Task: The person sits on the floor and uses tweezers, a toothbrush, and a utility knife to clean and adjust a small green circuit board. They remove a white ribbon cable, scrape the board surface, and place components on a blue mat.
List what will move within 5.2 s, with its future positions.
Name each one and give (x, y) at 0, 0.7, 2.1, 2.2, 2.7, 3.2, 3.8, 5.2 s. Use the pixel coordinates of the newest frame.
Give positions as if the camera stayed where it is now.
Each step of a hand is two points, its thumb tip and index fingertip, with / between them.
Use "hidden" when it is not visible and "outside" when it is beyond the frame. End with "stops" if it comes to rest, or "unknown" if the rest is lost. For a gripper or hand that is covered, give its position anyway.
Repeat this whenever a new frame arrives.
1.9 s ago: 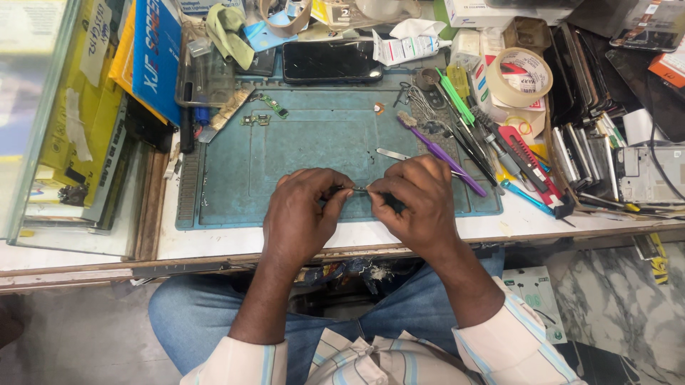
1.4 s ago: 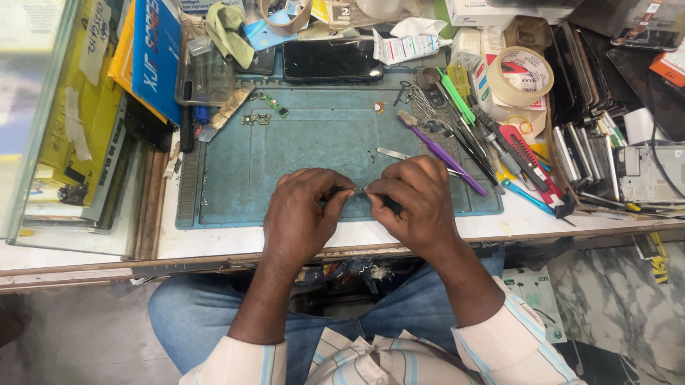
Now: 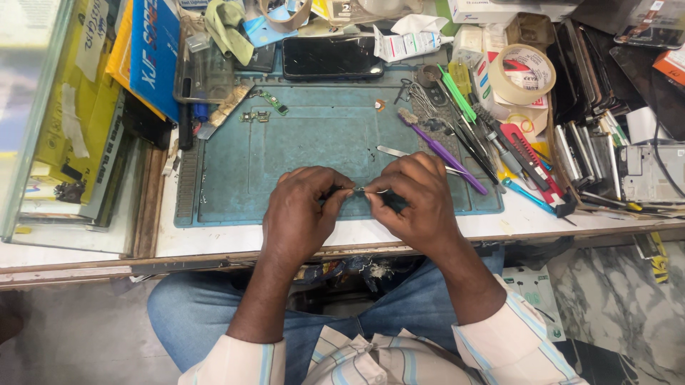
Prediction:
left hand: (348, 193)/(347, 188) (350, 194)/(348, 189) (347, 198)/(345, 193) (346, 198)/(345, 193) (349, 198)/(345, 194) (349, 198)/(346, 194) (351, 185)/(350, 174) (349, 186)/(351, 173)

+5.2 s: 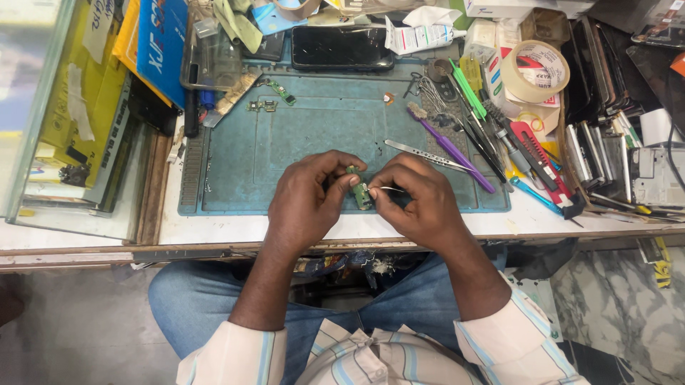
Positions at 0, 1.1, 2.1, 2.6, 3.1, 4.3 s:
small green circuit board: (360, 188) (366, 176) (369, 178) (367, 177) (364, 174) (365, 180)
thin white cable: (393, 189) (408, 184) (384, 168) stops
red utility knife: (542, 161) (542, 161) (542, 161) (542, 161) (554, 154) (488, 215)
left hand: (356, 179)/(358, 166) (346, 176)/(348, 171) (356, 185)/(350, 179) stops
right hand: (373, 194)/(376, 186) (386, 176)/(388, 174) (400, 163)/(397, 143) (531, 156)/(538, 140) (555, 155)/(560, 159) (498, 194)/(484, 162)

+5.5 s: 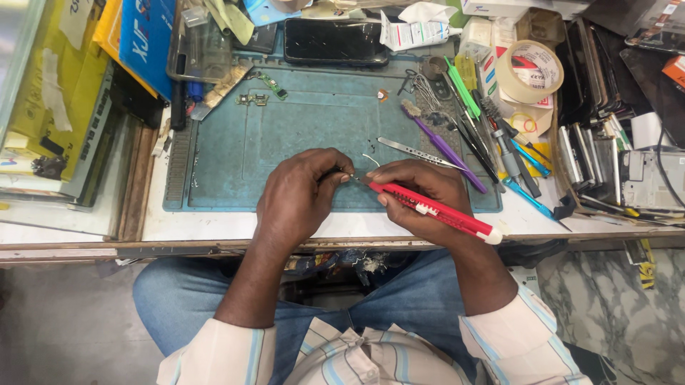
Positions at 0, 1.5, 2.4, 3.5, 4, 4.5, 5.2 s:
red utility knife: (435, 211) (434, 211) (431, 199) (424, 205) (419, 212) (458, 220) (447, 217)
right hand: (382, 200)/(378, 181) (381, 200)/(377, 181) (378, 192)/(370, 175) (372, 189)/(370, 175) (377, 192)/(374, 180) (395, 196)/(399, 183) (379, 200)/(377, 183)

